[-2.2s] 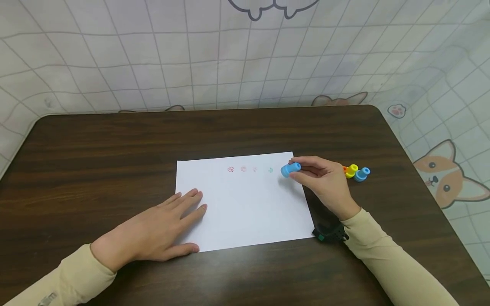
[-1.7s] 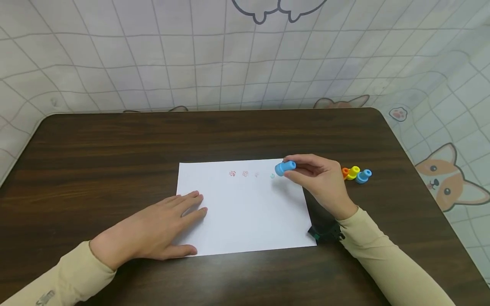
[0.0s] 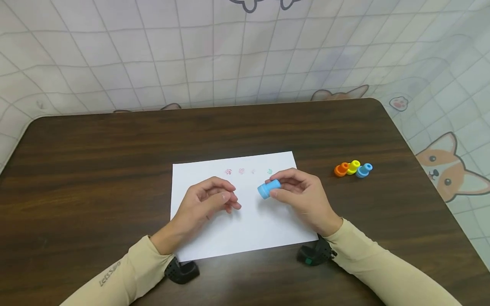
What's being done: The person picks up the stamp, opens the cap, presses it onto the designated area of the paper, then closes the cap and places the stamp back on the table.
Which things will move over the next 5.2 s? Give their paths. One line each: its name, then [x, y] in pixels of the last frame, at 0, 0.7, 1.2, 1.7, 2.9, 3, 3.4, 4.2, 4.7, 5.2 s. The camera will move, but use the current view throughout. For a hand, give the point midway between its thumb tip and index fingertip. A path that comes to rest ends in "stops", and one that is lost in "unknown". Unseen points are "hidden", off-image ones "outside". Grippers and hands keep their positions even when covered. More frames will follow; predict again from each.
small blue stamp: [270, 188] [264, 200] [263, 201] [260, 204] [259, 205] stops
round blue stamp cap: [262, 192] [254, 204] [254, 205] [251, 207] [249, 207] stops
left hand: [231, 192] [248, 200] [247, 199] [251, 206] [249, 206] stops
right hand: [267, 186] [263, 196] [263, 198] [259, 201] [259, 204] [259, 204] [259, 205] [259, 206] stops

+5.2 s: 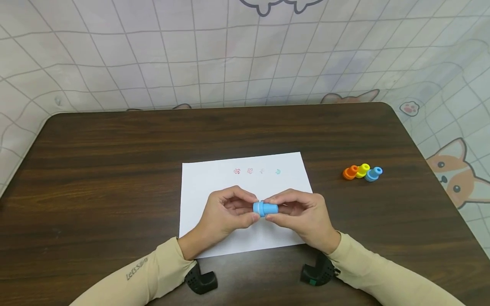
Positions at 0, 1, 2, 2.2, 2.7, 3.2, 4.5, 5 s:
small blue stamp: [267, 208] [268, 207] [280, 197] [284, 193] [291, 186] [297, 177] [297, 167] [294, 168]
round blue stamp cap: [256, 208] [256, 206] [255, 201] [253, 198] [240, 197] [220, 192] stops
left hand: [256, 207] [256, 206] [257, 198] [255, 196] [242, 195] [221, 189] [216, 188] [217, 189]
right hand: [267, 209] [267, 208] [277, 194] [279, 189] [287, 182] [295, 174] [296, 167] [293, 167]

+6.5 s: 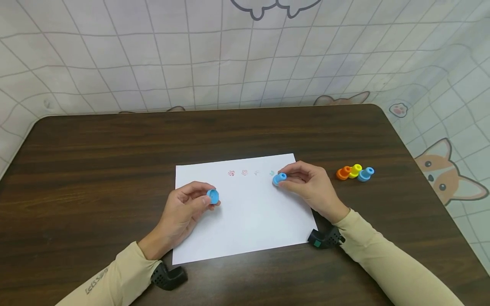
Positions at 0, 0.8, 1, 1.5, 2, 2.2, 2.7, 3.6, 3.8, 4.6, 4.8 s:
small blue stamp: [279, 178] [278, 180] [278, 180] [278, 180] [279, 180] [279, 179] [279, 180] [278, 181] [281, 177] [306, 156] [310, 154]
round blue stamp cap: [213, 196] [214, 197] [214, 197] [214, 197] [214, 197] [215, 197] [215, 197] [215, 198] [216, 198] [218, 193] [222, 186]
left hand: [214, 193] [215, 193] [215, 193] [215, 194] [215, 194] [215, 194] [216, 194] [217, 195] [217, 195] [219, 190] [223, 183]
right hand: [278, 177] [277, 180] [277, 180] [277, 181] [277, 181] [277, 181] [276, 181] [277, 182] [280, 178] [303, 157] [308, 155]

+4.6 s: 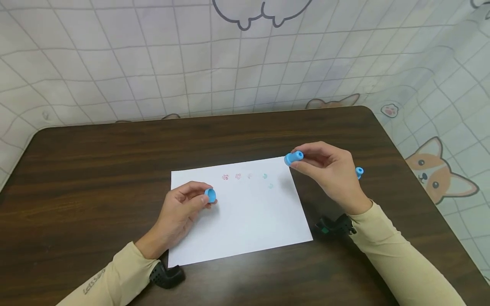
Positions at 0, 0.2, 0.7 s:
small blue stamp: [294, 157] [298, 155] [304, 154]
round blue stamp cap: [211, 196] [214, 189] [236, 178]
left hand: [211, 193] [215, 186] [236, 175]
right hand: [292, 159] [296, 157] [301, 156]

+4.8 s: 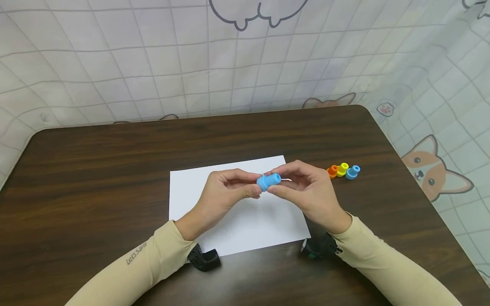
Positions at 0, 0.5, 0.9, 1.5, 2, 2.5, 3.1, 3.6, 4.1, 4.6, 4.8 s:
small blue stamp: [270, 180] [268, 182] [287, 176] [315, 174] [343, 176] [358, 179] [366, 183] [367, 185] stops
round blue stamp cap: [261, 184] [260, 185] [279, 179] [307, 178] [335, 179] [350, 182] [359, 185] [361, 189] stops
left hand: [261, 183] [254, 184] [227, 176] [205, 181] [199, 190] [198, 197] unknown
right hand: [269, 182] [269, 182] [286, 177] [314, 175] [340, 176] [354, 180] [362, 182] [361, 184] [363, 184] [366, 178] [365, 172]

